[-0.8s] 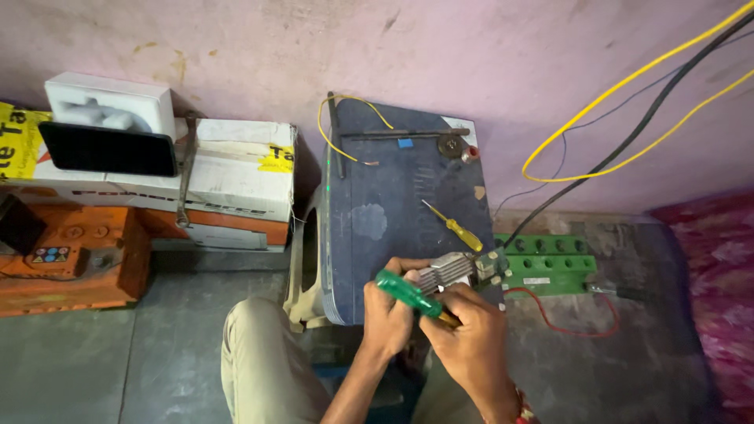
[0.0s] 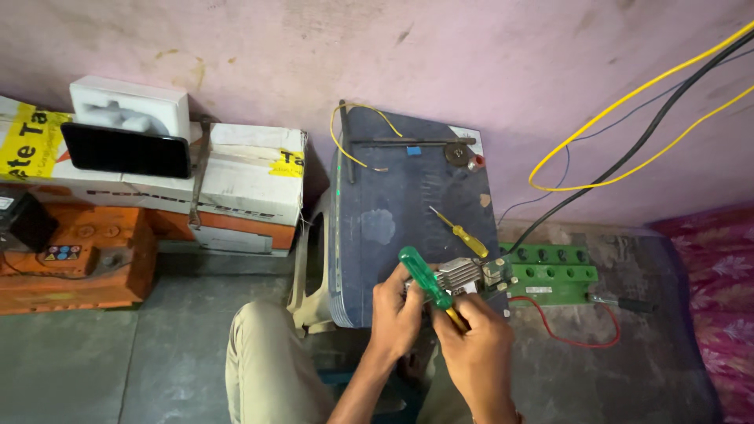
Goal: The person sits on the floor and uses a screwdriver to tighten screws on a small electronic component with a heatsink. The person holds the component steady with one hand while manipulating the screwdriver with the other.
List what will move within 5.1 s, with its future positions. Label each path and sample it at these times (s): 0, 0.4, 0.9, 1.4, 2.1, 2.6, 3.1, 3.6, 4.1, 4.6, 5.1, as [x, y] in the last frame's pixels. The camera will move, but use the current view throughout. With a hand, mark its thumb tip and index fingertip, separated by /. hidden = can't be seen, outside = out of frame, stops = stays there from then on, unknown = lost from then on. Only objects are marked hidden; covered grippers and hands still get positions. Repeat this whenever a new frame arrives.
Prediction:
green-handled screwdriver with yellow shaft: [445, 304] [492, 192] [487, 141] [604, 239] [527, 307] [525, 307] [516, 340] [505, 360] [519, 354] [498, 347] [498, 320]
left hand: [418, 278]/[434, 267] [422, 273]/[431, 269] [419, 269]/[429, 265] [416, 270]/[429, 266] [419, 274]/[432, 270] [420, 273]/[433, 271] [417, 271]/[430, 269] [416, 268]/[427, 266] [414, 260]/[430, 264] stops
right hand: [436, 309]/[444, 304] [478, 195]/[500, 207] [472, 142]/[482, 145] [612, 225]/[675, 169] [512, 294]/[615, 280] [518, 294]/[621, 282] [508, 326]/[617, 346] outside/[589, 375] [654, 412]/[589, 388] [508, 358]/[527, 320] [550, 340]/[507, 277]

